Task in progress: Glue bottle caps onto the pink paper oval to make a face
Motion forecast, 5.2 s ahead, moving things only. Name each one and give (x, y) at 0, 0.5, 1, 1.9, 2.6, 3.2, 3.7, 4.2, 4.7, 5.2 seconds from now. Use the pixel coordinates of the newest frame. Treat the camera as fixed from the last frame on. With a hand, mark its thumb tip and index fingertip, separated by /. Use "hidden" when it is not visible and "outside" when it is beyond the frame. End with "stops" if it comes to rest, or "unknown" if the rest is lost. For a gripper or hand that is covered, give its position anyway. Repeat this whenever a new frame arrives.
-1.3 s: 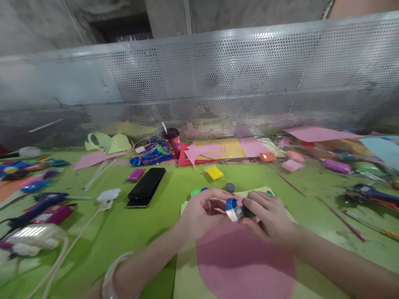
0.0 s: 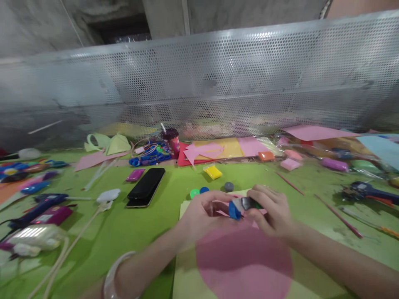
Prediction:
blue bottle cap: (234, 210) (226, 193) (222, 192) (226, 199) (226, 199) (230, 211) (187, 177) (192, 184) stops
green utility knife: (254, 203) (259, 191) (247, 197) (250, 197) (250, 200) (275, 171) (260, 173) (258, 181) (269, 187) (269, 187)
left hand: (237, 222)/(235, 201) (225, 201)/(225, 183) (224, 198)/(221, 184) (227, 200)/(227, 189) (225, 200)/(227, 189) (225, 216)/(228, 204) (189, 182)/(192, 175) (191, 185)/(195, 176) (219, 223)/(232, 196) (224, 227)/(240, 209)
right hand: (250, 210)/(247, 203) (251, 191)/(246, 187) (240, 198)/(241, 195) (243, 199)/(242, 193) (247, 204)/(244, 197) (269, 168)/(267, 169) (253, 173)/(262, 179) (253, 181)/(259, 184) (238, 193)/(236, 192) (232, 212)/(236, 216)

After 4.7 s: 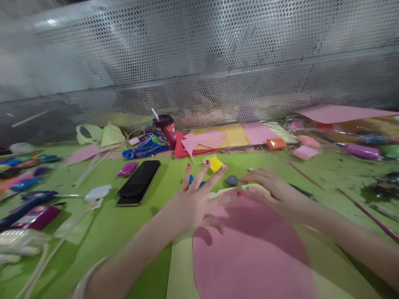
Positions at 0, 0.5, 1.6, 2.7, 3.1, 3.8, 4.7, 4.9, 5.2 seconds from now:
blue bottle cap: (190, 180) (190, 180) (196, 181) (187, 180) (185, 176) (222, 195) (232, 202) stops
green utility knife: (299, 191) (299, 191) (299, 191) (271, 183) (267, 182) (279, 174) (256, 205) stops
pink paper oval: (251, 248) (251, 248) (267, 275) (259, 260) (255, 265) stops
pale yellow paper sheets: (181, 255) (181, 255) (185, 276) (187, 261) (182, 268) stops
left hand: (222, 225)/(238, 194) (228, 231)/(248, 211) (203, 190)/(204, 182) (181, 175)/(190, 169) (184, 177)/(192, 172) (222, 199)/(221, 182) (230, 197)/(232, 183) stops
right hand: (246, 191)/(243, 187) (239, 219)/(244, 221) (254, 210)/(259, 209) (260, 190)/(245, 183) (259, 178)/(258, 178) (263, 170)/(262, 165) (249, 207)/(251, 207) stops

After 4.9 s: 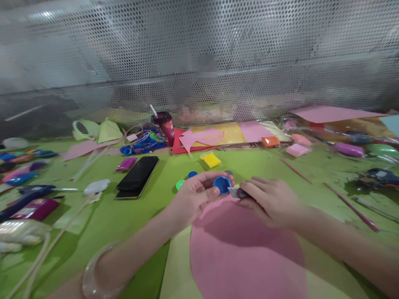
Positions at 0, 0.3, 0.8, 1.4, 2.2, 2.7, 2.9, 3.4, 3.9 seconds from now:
blue bottle cap: (222, 185) (222, 186) (220, 185) (225, 189) (227, 189) (226, 189) (227, 191) (226, 190) (228, 193)
green utility knife: (246, 194) (245, 193) (268, 175) (285, 181) stops
left hand: (224, 188)/(226, 175) (224, 189)/(226, 177) (226, 191)/(224, 177) (230, 197)/(228, 180) (229, 192)/(231, 180) (230, 194)/(231, 180) (230, 197)/(232, 182) (228, 192)/(231, 180) (231, 196)/(232, 179)
right hand: (240, 197)/(244, 199) (240, 196)/(245, 197) (251, 171)/(253, 172) (239, 189)/(234, 194) (240, 188)/(238, 194) (237, 190)/(237, 196) (237, 191)/(237, 198) (244, 185)/(241, 188) (239, 187)/(234, 192)

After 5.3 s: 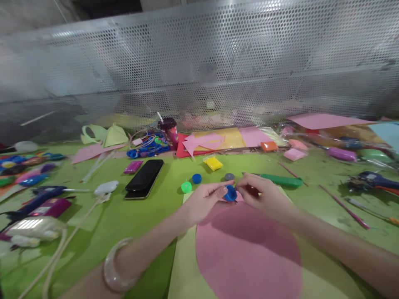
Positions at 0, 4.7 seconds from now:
dark blue hot glue gun: (39, 199) (214, 95)
left hand: (231, 186)/(237, 183) (189, 140)/(188, 130)
right hand: (240, 189)/(239, 194) (253, 182)/(226, 165)

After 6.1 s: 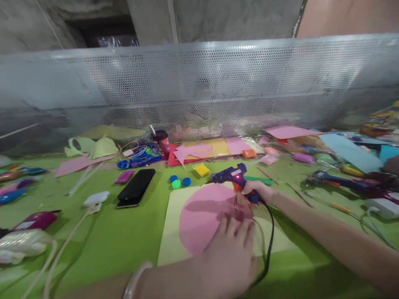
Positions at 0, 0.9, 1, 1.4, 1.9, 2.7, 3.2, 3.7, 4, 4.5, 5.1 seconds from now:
green bottle cap: (176, 184) (176, 184) (176, 184) (177, 175) (189, 160) (210, 174) (215, 177) (217, 179) (218, 179) (215, 177) (215, 176)
dark blue hot glue gun: (234, 176) (236, 154) (234, 154) (235, 166) (238, 161) (245, 166) (241, 169) (241, 169) (243, 168) (245, 163) (245, 167)
left hand: (263, 259)/(257, 226) (172, 177)/(178, 172) (173, 182)/(180, 177) (180, 182)/(182, 176) (195, 177)/(199, 167) (216, 187)/(216, 187) (222, 190)/(221, 191) (226, 193)/(223, 190) (227, 194)/(223, 188) (225, 193)/(219, 187) (225, 190)/(219, 188)
right hand: (241, 191)/(248, 204) (231, 171)/(226, 173) (229, 171)/(227, 175) (229, 180)/(229, 184) (230, 170)/(229, 173) (227, 178)/(229, 179) (227, 183)/(227, 183) (229, 183)/(229, 183) (229, 183)/(229, 183) (229, 178)/(229, 179) (230, 178)/(230, 184)

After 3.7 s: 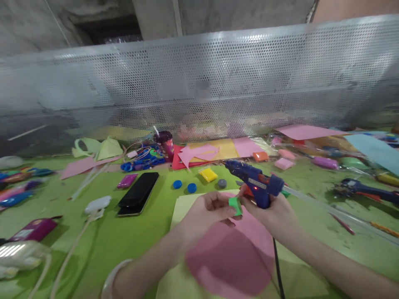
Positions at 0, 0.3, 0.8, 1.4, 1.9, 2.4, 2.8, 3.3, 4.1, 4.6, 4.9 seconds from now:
green bottle cap: (235, 206) (237, 206) (235, 204) (235, 205) (234, 204) (235, 205) (233, 202) (214, 182) (210, 184) (211, 186) (212, 187)
dark blue hot glue gun: (257, 179) (260, 178) (262, 173) (263, 178) (259, 177) (258, 177) (256, 175) (258, 171) (265, 187) (263, 194) (264, 195)
left hand: (240, 210)/(235, 203) (241, 211)/(235, 202) (239, 211)/(230, 201) (239, 208)/(230, 202) (237, 206)/(230, 203) (238, 208)/(232, 204) (239, 208)/(229, 200) (216, 183)/(210, 184) (206, 175)/(209, 185) stops
right hand: (242, 195)/(241, 196) (243, 195)/(242, 195) (243, 190)/(242, 191) (244, 190)/(243, 197) (240, 193)/(241, 195) (240, 194)/(241, 196) (241, 192)/(240, 194) (241, 190)/(240, 191) (248, 199)/(248, 204) (246, 202)/(257, 216) (246, 202)/(264, 219)

